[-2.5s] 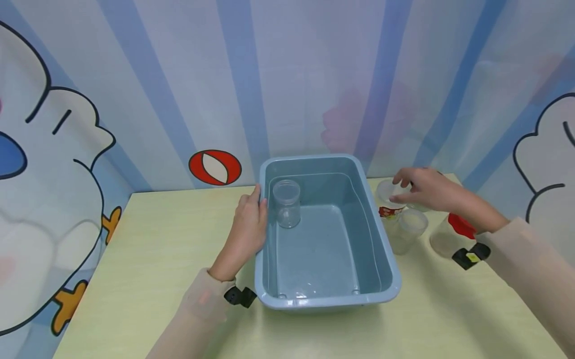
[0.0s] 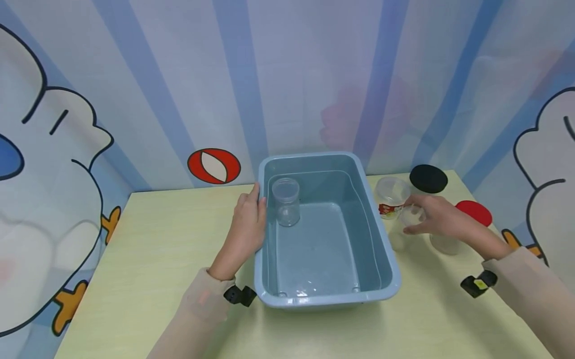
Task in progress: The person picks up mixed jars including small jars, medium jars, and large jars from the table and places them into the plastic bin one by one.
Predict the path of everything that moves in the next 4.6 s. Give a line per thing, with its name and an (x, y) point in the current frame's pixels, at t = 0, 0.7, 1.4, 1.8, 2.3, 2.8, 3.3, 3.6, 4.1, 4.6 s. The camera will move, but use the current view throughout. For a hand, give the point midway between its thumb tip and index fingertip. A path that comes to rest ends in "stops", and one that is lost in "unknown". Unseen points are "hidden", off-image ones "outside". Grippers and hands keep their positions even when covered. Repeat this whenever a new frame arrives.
tall clear plastic jar with clear lid: (405, 227) (405, 227) (406, 227) (405, 227) (407, 225) (409, 222) (410, 220) (413, 217) (415, 208) (416, 202)
right hand: (393, 217) (393, 217) (393, 217) (392, 216) (395, 214) (398, 210) (399, 205) (401, 202) (403, 196) (403, 189)

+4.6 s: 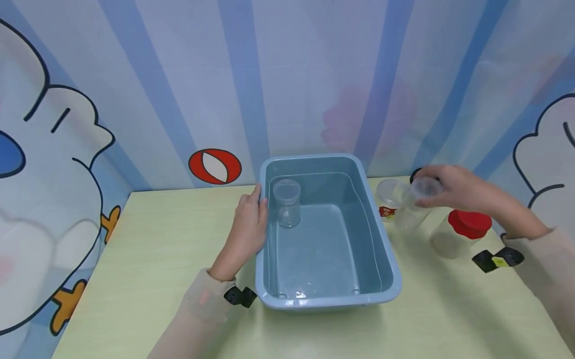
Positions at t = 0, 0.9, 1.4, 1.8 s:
tall clear plastic jar with clear lid: (417, 204) (412, 195) (410, 184) (408, 177)
right hand: (403, 191) (399, 182) (399, 172) (397, 165)

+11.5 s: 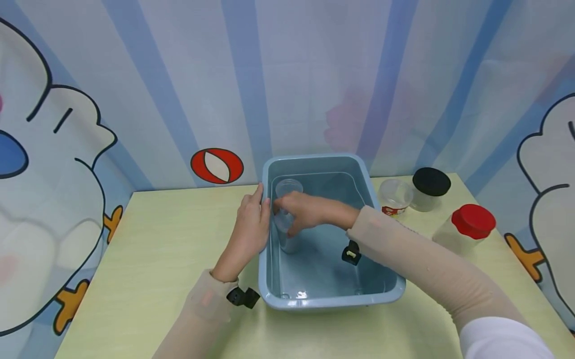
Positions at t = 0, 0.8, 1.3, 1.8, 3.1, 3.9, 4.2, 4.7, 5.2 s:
right hand: (279, 222) (280, 222) (280, 221) (280, 221) (280, 216) (286, 209) (288, 206) (292, 199) (300, 191)

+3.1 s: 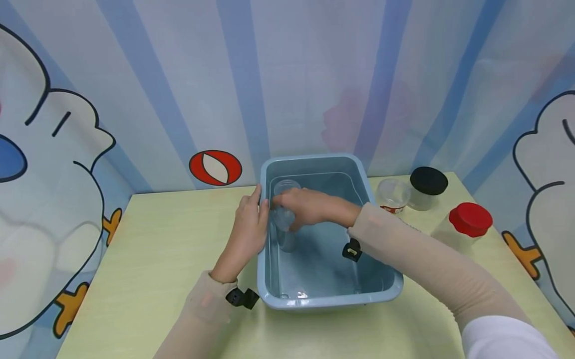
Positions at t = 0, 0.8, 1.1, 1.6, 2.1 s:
right hand: (279, 217) (285, 210) (287, 206) (290, 200) (298, 192)

